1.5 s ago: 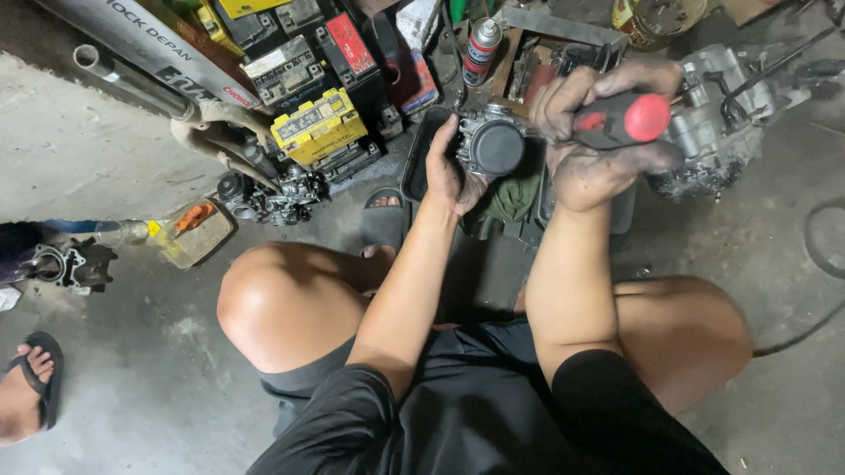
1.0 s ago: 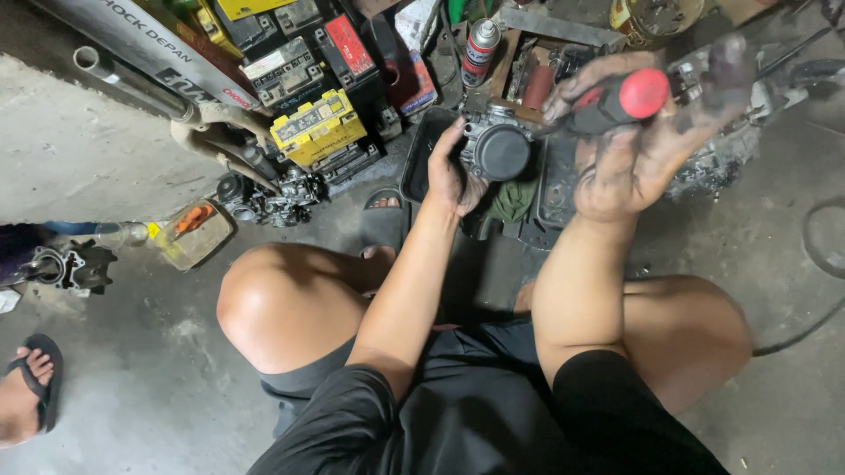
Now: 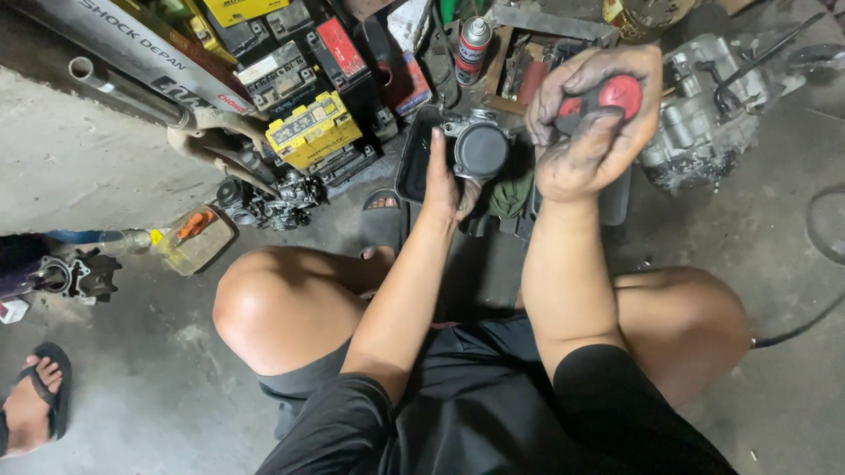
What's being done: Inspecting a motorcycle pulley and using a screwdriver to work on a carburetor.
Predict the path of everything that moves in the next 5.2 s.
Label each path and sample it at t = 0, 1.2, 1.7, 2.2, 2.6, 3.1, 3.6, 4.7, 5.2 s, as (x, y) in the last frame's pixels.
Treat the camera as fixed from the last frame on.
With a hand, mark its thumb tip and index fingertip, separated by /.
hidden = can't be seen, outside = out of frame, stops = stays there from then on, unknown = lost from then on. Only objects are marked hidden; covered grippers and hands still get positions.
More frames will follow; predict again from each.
carburetor with round black cap: (479, 148) (480, 120) (480, 129) (489, 134) (490, 136) (494, 139) (495, 140) (481, 132) (484, 134)
red and black screwdriver: (588, 108) (608, 125) (643, 113) (641, 125) (640, 135) (630, 134) (629, 148) (592, 126) (582, 118)
left hand: (435, 131)/(474, 124) (437, 94)/(460, 88) (436, 102)/(458, 88) (444, 106)/(463, 97) (449, 110)/(465, 99) (450, 112)/(465, 104) (444, 114)/(458, 97) (430, 106)/(455, 109) (438, 110)/(460, 106)
right hand: (609, 115)/(587, 81) (566, 109)/(592, 101) (685, 154)/(683, 83) (726, 160)/(705, 96) (727, 160)/(665, 117) (710, 152)/(661, 109) (709, 160)/(643, 132) (584, 145)/(606, 122) (590, 149)/(629, 75)

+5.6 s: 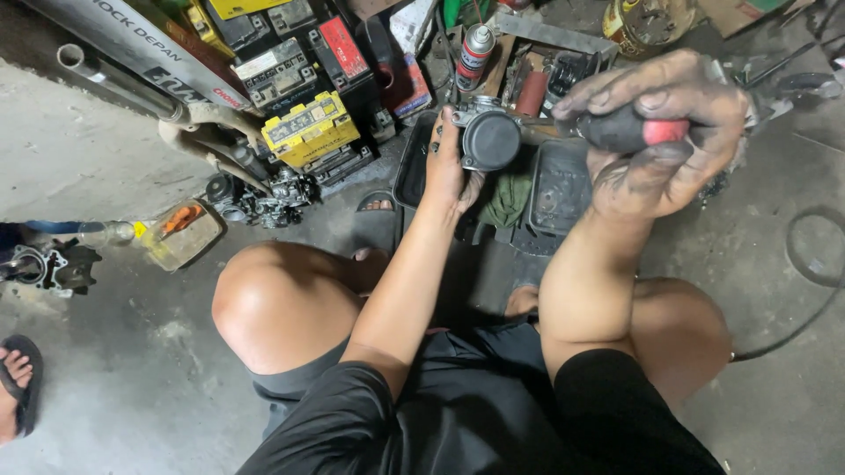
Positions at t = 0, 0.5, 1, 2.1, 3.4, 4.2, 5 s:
carburetor with round black cap: (488, 137) (490, 136) (495, 143) (493, 142) (467, 140) (480, 147) (469, 143)
red and black screwdriver: (607, 129) (614, 127) (639, 144) (611, 124) (559, 118) (573, 132) (565, 128)
left hand: (443, 114)/(465, 107) (443, 113)/(463, 103) (449, 118)/(465, 115) (446, 118)/(465, 107) (425, 119)/(445, 111) (436, 124)/(458, 122) (429, 118)/(460, 120)
right hand: (658, 165)/(658, 106) (657, 150)/(672, 103) (713, 148)/(674, 118) (690, 148)/(687, 83) (579, 136)/(624, 91) (589, 156)/(594, 86) (591, 150)/(595, 115)

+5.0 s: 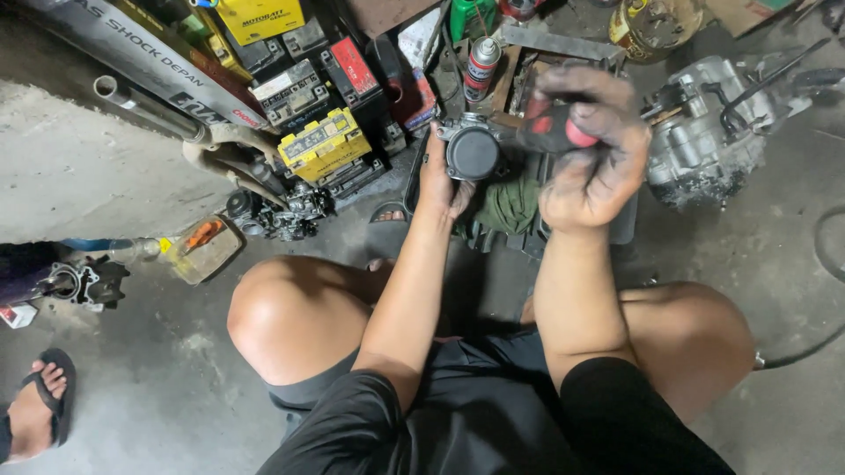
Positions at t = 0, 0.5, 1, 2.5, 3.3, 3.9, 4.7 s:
red and black screwdriver: (549, 129) (525, 131) (533, 126) (532, 131) (529, 115) (539, 113) (541, 103)
right hand: (574, 149)/(578, 115) (514, 146)/(534, 117) (526, 141)/(552, 103) (507, 149)/(545, 112) (526, 127)/(562, 75) (551, 125)/(571, 63) (532, 118)/(575, 64)

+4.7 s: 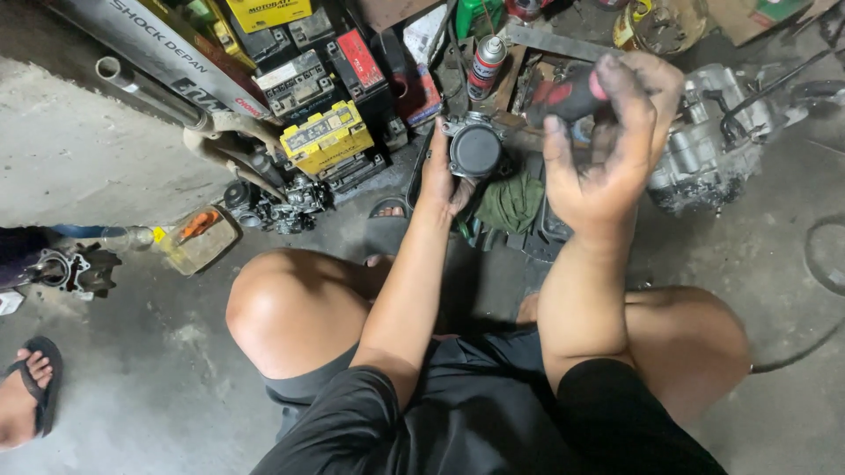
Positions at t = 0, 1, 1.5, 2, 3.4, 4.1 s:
red and black screwdriver: (562, 102) (577, 92) (574, 96) (572, 98) (593, 93) (520, 120)
right hand: (550, 117)/(601, 64) (569, 116)/(633, 46) (568, 118)/(615, 59) (561, 113)/(616, 42) (529, 115)/(557, 72) (497, 144)/(509, 130)

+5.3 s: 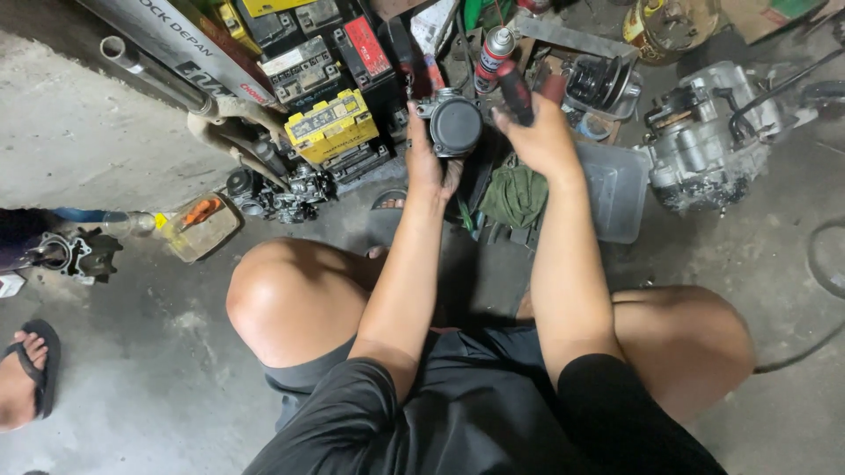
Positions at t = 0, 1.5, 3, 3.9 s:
carburetor with round black cap: (454, 124) (479, 132) (497, 138) (497, 140)
red and black screwdriver: (516, 98) (547, 115) (558, 158) (527, 140)
left hand: (408, 109)/(434, 97) (438, 116)/(462, 110) (458, 118)/(478, 119) (463, 119)/(487, 118)
right hand: (497, 118)/(504, 110) (582, 137)/(509, 119) (540, 151)/(581, 137) (550, 152)/(547, 106)

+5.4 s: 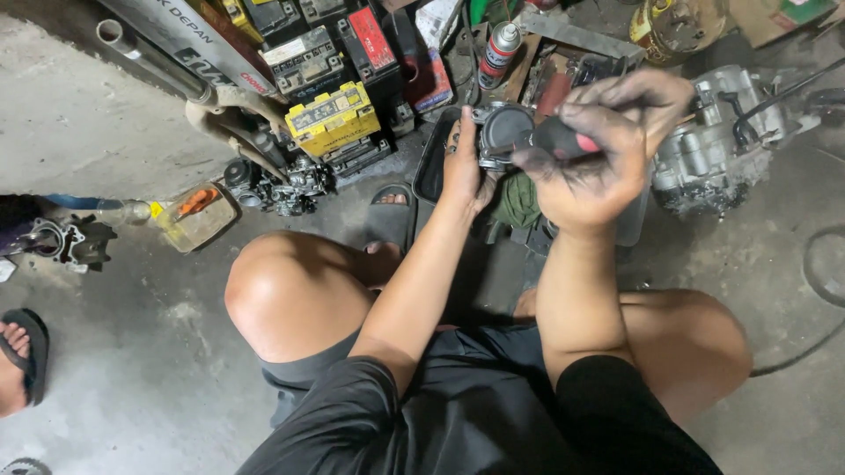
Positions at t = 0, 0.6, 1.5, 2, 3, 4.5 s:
red and black screwdriver: (554, 141) (558, 141) (554, 121) (551, 113) (556, 99) (574, 82)
right hand: (505, 142)/(566, 113) (525, 130)/(567, 102) (536, 126)/(586, 73) (520, 123)/(583, 71) (540, 113)/(599, 53) (542, 99)/(631, 31)

